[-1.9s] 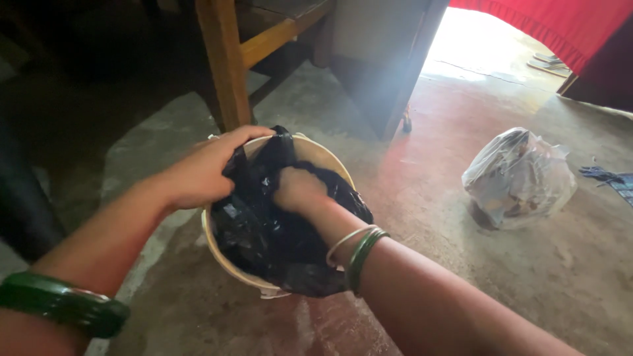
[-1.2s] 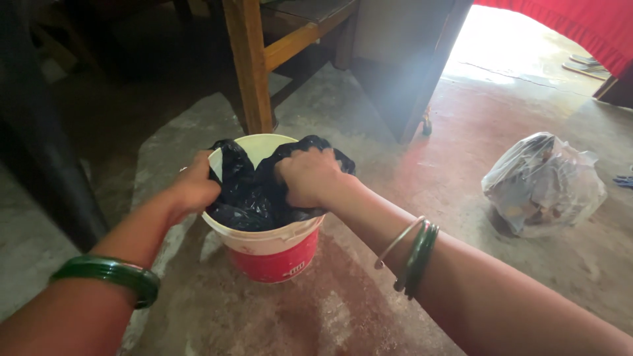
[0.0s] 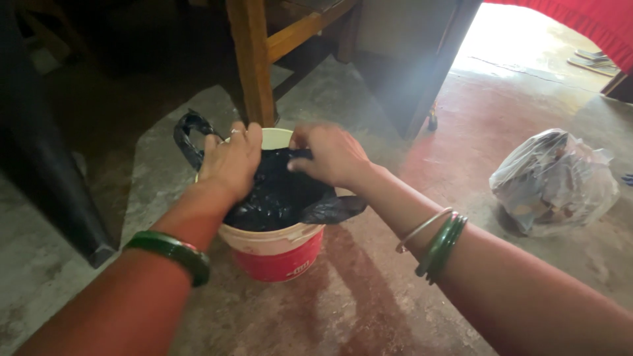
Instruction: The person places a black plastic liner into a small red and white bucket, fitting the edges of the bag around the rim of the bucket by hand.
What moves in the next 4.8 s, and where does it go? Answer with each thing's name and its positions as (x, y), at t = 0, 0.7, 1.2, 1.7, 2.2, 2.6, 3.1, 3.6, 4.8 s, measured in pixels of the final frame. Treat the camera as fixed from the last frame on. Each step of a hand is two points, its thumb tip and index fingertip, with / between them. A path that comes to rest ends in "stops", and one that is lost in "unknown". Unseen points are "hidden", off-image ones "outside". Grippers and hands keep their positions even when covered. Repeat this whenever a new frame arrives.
black plastic bag: (275, 195) (290, 187) (282, 179) (282, 183) (280, 179) (275, 178) (285, 176) (295, 182) (259, 170)
red and white bucket: (274, 220) (274, 220) (274, 220) (274, 220) (274, 220) (274, 220) (274, 220) (274, 220) (262, 216)
left hand: (243, 163)/(254, 138) (249, 174)/(242, 164) (228, 132)/(225, 137) (257, 178)/(246, 136) (252, 135)/(247, 135) (252, 130)/(248, 131) (251, 125)/(252, 122) (260, 118)/(259, 123) (205, 167)/(188, 175)
right hand: (297, 163)/(297, 145) (334, 141)/(330, 139) (328, 148)/(322, 124) (302, 139)/(302, 135) (329, 138)/(319, 113) (296, 136)/(303, 132) (314, 121)/(316, 130) (320, 127)/(318, 134) (313, 167)/(315, 143)

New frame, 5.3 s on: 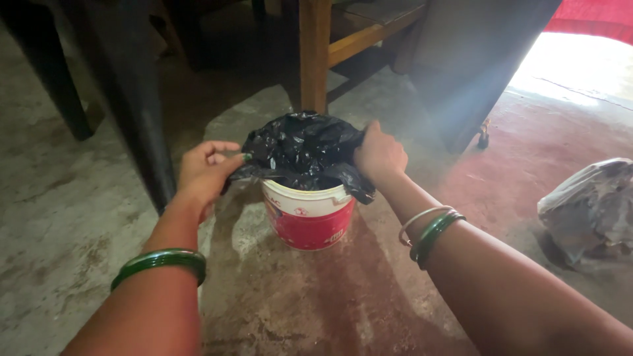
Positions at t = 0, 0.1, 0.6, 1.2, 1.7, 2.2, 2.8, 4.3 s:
black plastic bag: (302, 153) (303, 151) (291, 144) (304, 135) (306, 132) (307, 142) (308, 149) (300, 155)
left hand: (242, 160)/(239, 150) (241, 169)/(243, 163) (249, 151)/(249, 155) (278, 152)/(285, 147) (299, 180)/(292, 170) (279, 172)/(278, 164) (282, 196)/(293, 183) (239, 189)/(234, 171)
right hand: (362, 149)/(372, 135) (363, 147)/(370, 128) (297, 163)/(309, 161) (301, 152)/(310, 156) (304, 175)/(331, 182) (328, 175)/(324, 160) (344, 196)/(341, 191) (322, 195)/(315, 178)

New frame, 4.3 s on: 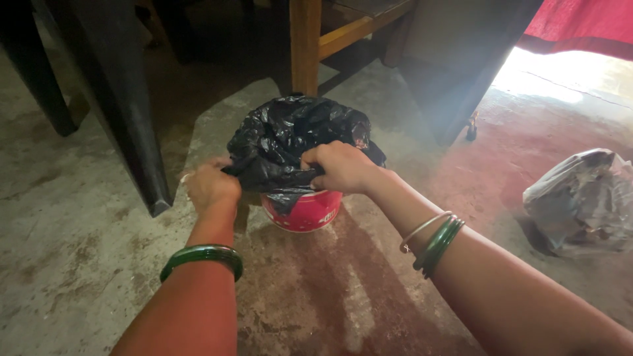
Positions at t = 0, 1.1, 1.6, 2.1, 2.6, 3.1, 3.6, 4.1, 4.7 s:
black plastic bag: (292, 148) (304, 165) (305, 166) (305, 171) (307, 172) (304, 180) (307, 168) (301, 179) (306, 178)
red and white bucket: (302, 180) (304, 189) (302, 191) stops
left hand: (231, 184)/(225, 166) (248, 160)/(250, 152) (253, 161)/(242, 161) (244, 150)/(220, 137) (251, 131)/(249, 126) (234, 137)/(240, 139) (256, 127)/(266, 133) (237, 131)/(245, 136) (233, 151)/(242, 176)
right hand: (315, 189)/(308, 172) (344, 150)/(367, 134) (364, 142)/(357, 152) (365, 146)/(359, 147) (341, 126)/(344, 132) (365, 140)/(358, 145) (351, 107)/(343, 108) (356, 128)/(350, 123) (370, 126)/(357, 150)

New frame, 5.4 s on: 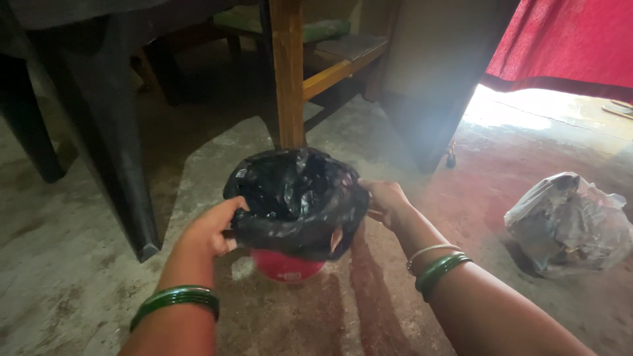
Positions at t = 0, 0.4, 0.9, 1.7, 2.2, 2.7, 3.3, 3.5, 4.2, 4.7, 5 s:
black plastic bag: (295, 203) (273, 181) (269, 183) (277, 184) (278, 190) (273, 191) (286, 186) (299, 191) (301, 222) (301, 214) (302, 216)
red and white bucket: (292, 222) (279, 203) (279, 205) (279, 205) (279, 205) (279, 205) (284, 203) (295, 205) (311, 226) (310, 216) (314, 218)
left hand: (248, 207)/(248, 209) (256, 185)/(252, 204) (265, 222)/(254, 220) (227, 222)/(230, 225) (234, 242)/(231, 248) (217, 225)/(192, 241) (239, 170)/(229, 158) (257, 170)/(266, 149) (285, 187)/(307, 164) (272, 170)/(283, 151) (273, 176)/(283, 158)
right hand: (361, 183)/(357, 186) (344, 173)/(346, 195) (308, 197)/(307, 199) (333, 208)/(334, 211) (337, 226)/(336, 226) (340, 199)/(369, 188) (281, 218)/(275, 218) (289, 241)/(264, 216) (293, 255)/(278, 225) (283, 205)/(278, 187) (286, 218)/(284, 184)

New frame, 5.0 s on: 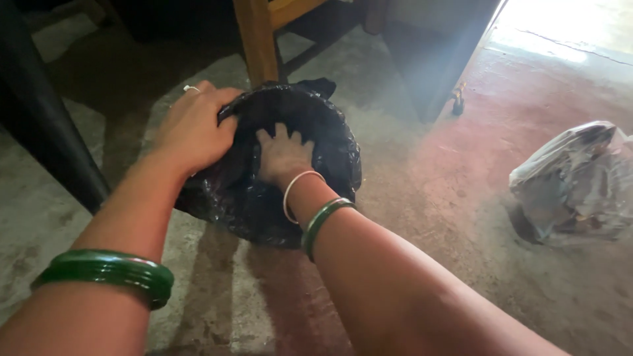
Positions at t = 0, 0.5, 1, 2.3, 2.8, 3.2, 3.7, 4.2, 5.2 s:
black plastic bag: (277, 168) (279, 176) (273, 179) (258, 178) (261, 180) (270, 180) (270, 182) (232, 184) (224, 192)
red and white bucket: (279, 173) (284, 181) (274, 188) (259, 184) (259, 188) (262, 187) (260, 191) (227, 199) (229, 211)
left hand: (234, 121)/(247, 99) (250, 142)/(248, 107) (265, 138)/(275, 112) (225, 107)/(218, 112) (242, 114)/(242, 113) (234, 114)/(235, 113) (232, 119)/(229, 112) (152, 127)/(136, 129) (115, 177)/(116, 174)
right hand: (263, 170)/(262, 131) (261, 184)/(266, 160) (253, 219)/(257, 216) (239, 183)/(256, 136) (242, 185)/(262, 158) (245, 191)/(270, 160) (257, 183)/(272, 155) (210, 179)/(211, 157) (188, 155)/(185, 147)

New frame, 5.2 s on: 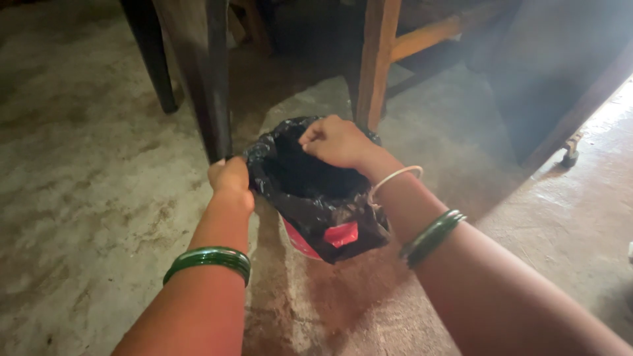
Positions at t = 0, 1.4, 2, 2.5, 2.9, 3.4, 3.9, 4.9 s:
black plastic bag: (315, 188) (312, 189) (316, 195) (313, 192) (319, 185) (321, 168) (325, 170) (321, 175)
red and white bucket: (315, 205) (313, 203) (316, 206) (314, 204) (321, 198) (325, 191) stops
left hand: (239, 155)/(238, 154) (245, 136)/(255, 139) (251, 144)/(266, 133) (260, 140)/(268, 151) (264, 148)/(265, 157) (254, 169)/(245, 170) (281, 180)/(275, 187) (290, 216)/(285, 216)
right hand: (305, 148)/(302, 142) (324, 114)/(330, 120) (327, 120)/(331, 120) (345, 121)/(344, 149) (360, 131)/(348, 155) (371, 147)/(379, 150) (369, 147)/(365, 172) (376, 198)/(369, 193)

